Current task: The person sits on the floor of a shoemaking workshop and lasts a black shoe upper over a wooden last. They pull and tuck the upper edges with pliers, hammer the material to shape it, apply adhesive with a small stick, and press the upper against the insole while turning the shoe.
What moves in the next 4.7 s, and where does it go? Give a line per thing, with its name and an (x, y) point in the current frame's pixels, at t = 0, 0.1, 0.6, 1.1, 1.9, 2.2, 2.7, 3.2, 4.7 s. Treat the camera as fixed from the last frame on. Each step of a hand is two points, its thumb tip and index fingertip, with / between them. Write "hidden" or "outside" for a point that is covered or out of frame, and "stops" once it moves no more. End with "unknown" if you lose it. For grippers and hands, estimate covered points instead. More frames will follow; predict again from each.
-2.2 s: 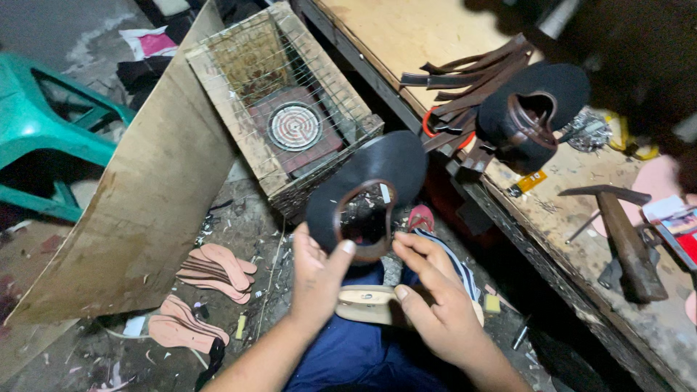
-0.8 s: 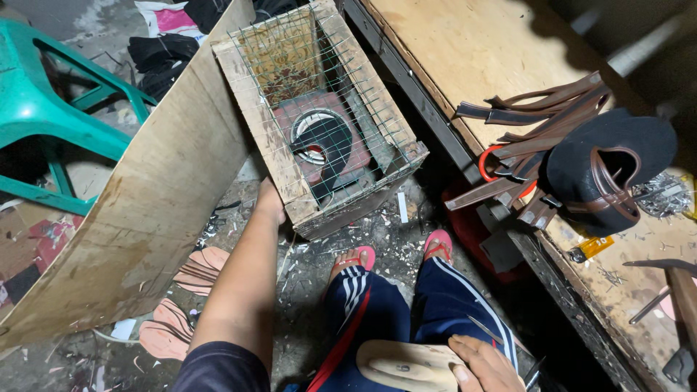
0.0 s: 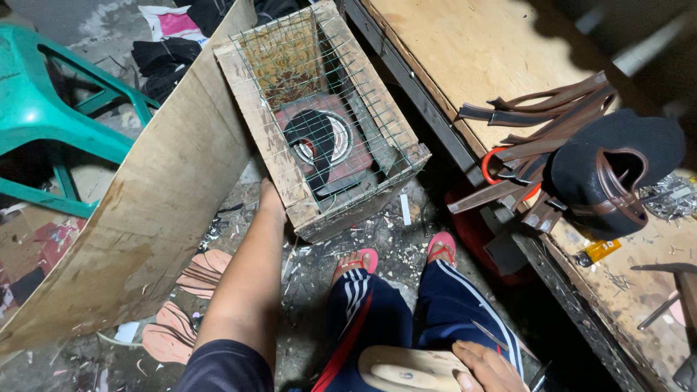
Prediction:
black shoe upper: (313, 138) (312, 135) (308, 143) (449, 327) (456, 378) (459, 379) (459, 376) (458, 378) (479, 358)
wooden shoe last: (412, 370) (411, 367) (411, 372) (444, 386) (416, 362) (420, 364) (431, 364) (431, 365) outside
left hand: (284, 152)/(298, 154) (280, 145)/(295, 148) (268, 152)/(282, 161) (344, 322)/(349, 300) (364, 347)/(348, 315) (365, 352)/(355, 321) (368, 336)/(369, 332) (372, 336)/(370, 331) outside
right hand: (445, 364)/(445, 333) (446, 363)/(443, 333) (462, 360)/(463, 335) (531, 376)/(518, 336) (526, 374)/(525, 378) (527, 373)/(524, 375) (531, 379)/(529, 378) (530, 381)/(530, 382) (535, 291)/(530, 285)

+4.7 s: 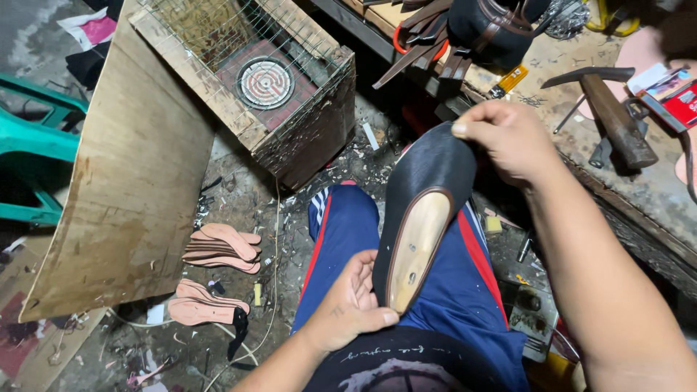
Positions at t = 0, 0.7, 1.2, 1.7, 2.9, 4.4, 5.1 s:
black shoe upper: (425, 196) (396, 230) (392, 225) (356, 203) (349, 184) (341, 163) (342, 163)
wooden shoe last: (417, 242) (395, 279) (396, 274) (379, 227) (368, 206) (339, 190) (345, 190)
gray-handled pliers: (613, 139) (613, 139) (613, 139) (613, 139) (613, 139) (613, 139) (666, 132)
left hand: (392, 316)/(385, 253) (392, 173)/(388, 173) (387, 159)/(381, 170) (343, 120)/(336, 127) (373, 213)/(370, 182) (331, 178)/(328, 148) (341, 183)/(330, 143)
right hand: (455, 125)/(453, 124) (389, 164)/(385, 161) (393, 156)/(393, 157) (362, 159)/(363, 131) (385, 172)/(373, 170) (623, 137)/(636, 136) (656, 143)/(656, 114)

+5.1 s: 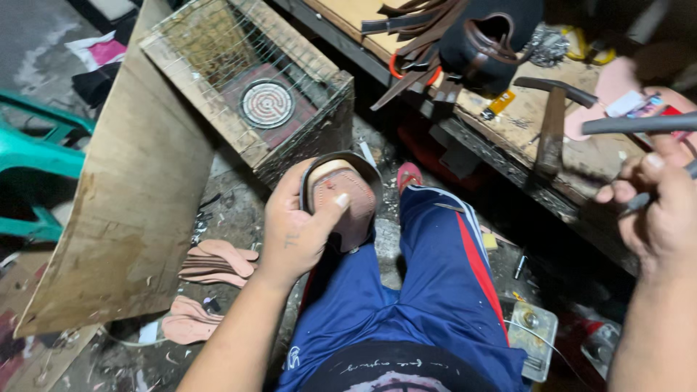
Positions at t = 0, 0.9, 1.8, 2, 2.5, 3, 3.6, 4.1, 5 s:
black shoe upper: (343, 180) (384, 246) (359, 173) (353, 169) (349, 181) (326, 200) (322, 177) (341, 165) (420, 284)
wooden shoe last: (346, 205) (369, 229) (361, 200) (354, 198) (360, 205) (348, 216) (335, 199) (352, 196) (402, 284)
gray-handled pliers: (643, 152) (493, 292) (385, 205) (373, 200) (369, 218) (352, 245) (596, 160) (606, 160) (606, 160)
wooden-handled hammer: (552, 124) (552, 124) (552, 124) (552, 124) (552, 124) (552, 124) (552, 124) (551, 108) (518, 249)
left hand: (342, 198)/(332, 161) (438, 278)/(450, 242) (353, 188)/(354, 156) (336, 179)/(344, 157) (328, 182)/(337, 162) (328, 197)/(328, 188) (300, 161)/(299, 140) (330, 162)/(318, 118) (453, 238)/(454, 223)
right hand: (635, 163)/(633, 136) (500, 326)/(482, 305) (379, 226)/(393, 200) (372, 219)/(389, 195) (374, 250)/(389, 224) (365, 271)/(374, 242) (584, 175)/(620, 154) (523, 141)/(562, 134) (500, 281)/(504, 276)

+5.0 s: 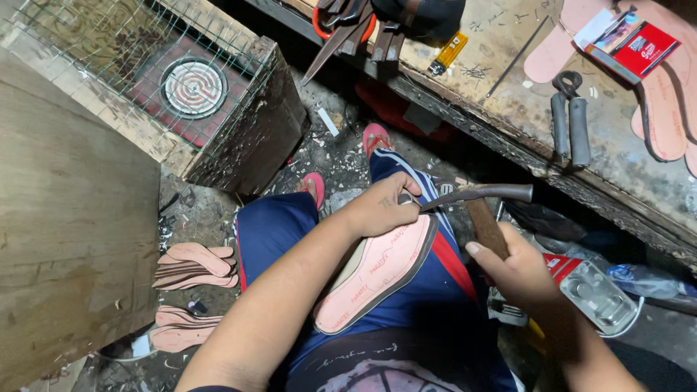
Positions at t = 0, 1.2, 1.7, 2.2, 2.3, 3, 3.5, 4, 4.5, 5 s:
black shoe upper: (392, 267) (400, 268) (361, 223) (352, 193) (352, 192) (383, 250) (341, 211) (332, 222) (333, 228) (343, 217)
wooden shoe last: (374, 270) (379, 272) (356, 241) (380, 216) (382, 215) (397, 211) (358, 228) (341, 234) (342, 233) (354, 225)
gray-handled pliers: (570, 118) (570, 118) (570, 118) (568, 104) (576, 101) (461, 304) (393, 246) (310, 263) (317, 278) (318, 272)
wooden-handled hammer: (485, 223) (516, 115) (505, 89) (512, 98) stops
left hand: (420, 212)/(421, 194) (420, 251)/(426, 223) (360, 209)/(350, 174) (373, 222)/(362, 172) (376, 218)/(365, 171) (397, 280)/(404, 241) (354, 217)/(344, 189) (285, 255)/(276, 226) (289, 264)/(294, 233) (301, 255)/(295, 225)
right hand: (474, 249)/(478, 241) (517, 158)/(540, 117) (493, 134)/(513, 110) (545, 123)/(579, 115) (554, 115)/(592, 105) (476, 318)/(444, 301) (377, 241)/(387, 235) (334, 269)/(343, 254) (348, 291)/(355, 270) (343, 285)/(341, 255)

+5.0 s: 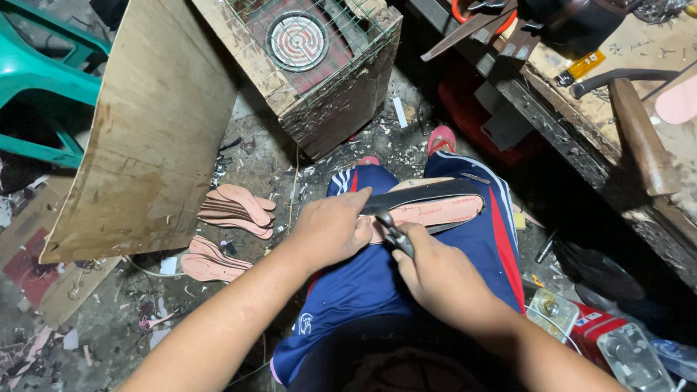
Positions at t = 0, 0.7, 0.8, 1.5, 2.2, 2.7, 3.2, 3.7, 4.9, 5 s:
black shoe upper: (416, 198) (410, 173) (438, 186) (418, 237) (452, 196) (449, 210) (420, 219) (420, 241) (426, 222) (431, 217)
wooden shoe last: (425, 209) (408, 203) (422, 211) (402, 213) (439, 219) (398, 202) (393, 202) (401, 219) (405, 202) (404, 198)
gray-handled pliers: (397, 236) (515, 226) (511, 228) (502, 265) (485, 214) (483, 238) (520, 244) (531, 270) (516, 238) (514, 232)
left hand: (366, 221)/(366, 192) (406, 165)/(390, 119) (455, 162)/(445, 125) (460, 249)/(485, 211) (465, 206)/(474, 173) (473, 214)/(479, 189) (473, 226)/(475, 195) (477, 259)/(495, 221) (486, 229)/(498, 196) (484, 219)/(492, 188)
right hand: (399, 261)/(404, 233) (482, 240)/(476, 224) (485, 242)/(483, 235) (484, 287)/(498, 255) (466, 218)/(487, 208) (481, 257)/(495, 250) (501, 256)/(512, 239) (514, 283)/(527, 274) (500, 254)/(511, 236) (494, 238)/(509, 221)

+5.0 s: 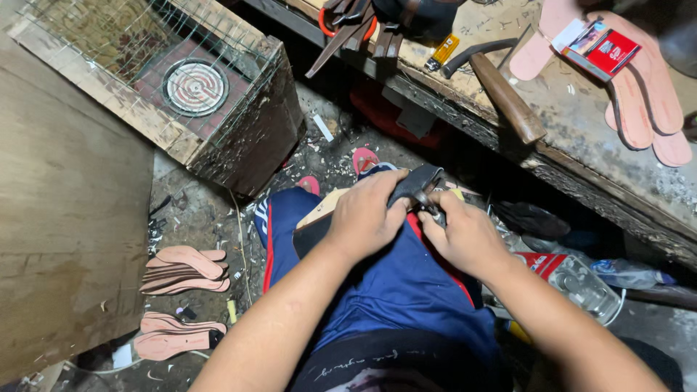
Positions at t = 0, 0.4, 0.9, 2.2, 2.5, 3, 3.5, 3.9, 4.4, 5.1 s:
black shoe upper: (359, 218) (365, 217) (357, 230) (357, 232) (355, 222) (356, 232) (356, 236) stops
wooden shoe last: (329, 208) (338, 202) (333, 214) (333, 219) (332, 213) (335, 216) (337, 219) stops
gray-handled pliers: (433, 209) (430, 230) (440, 225) (441, 228) (431, 222) (443, 221) (441, 224) (442, 224) (445, 229) (442, 233)
left hand: (406, 205)/(404, 175) (411, 218)/(416, 187) (418, 223)/(412, 184) (420, 229)/(413, 196) (409, 211)/(411, 184) (424, 216)/(419, 196) (428, 221)/(424, 198) (428, 220)/(420, 203) (431, 224)/(426, 201) (430, 228)/(428, 204)
right hand: (424, 219)/(432, 199) (429, 252)/(443, 240) (440, 243)/(448, 224) (433, 239)/(441, 225) (424, 239)/(435, 219) (451, 240)/(463, 234) (447, 235)/(453, 228) (445, 241)/(455, 235) (455, 249)/(463, 242) (450, 250)/(459, 241)

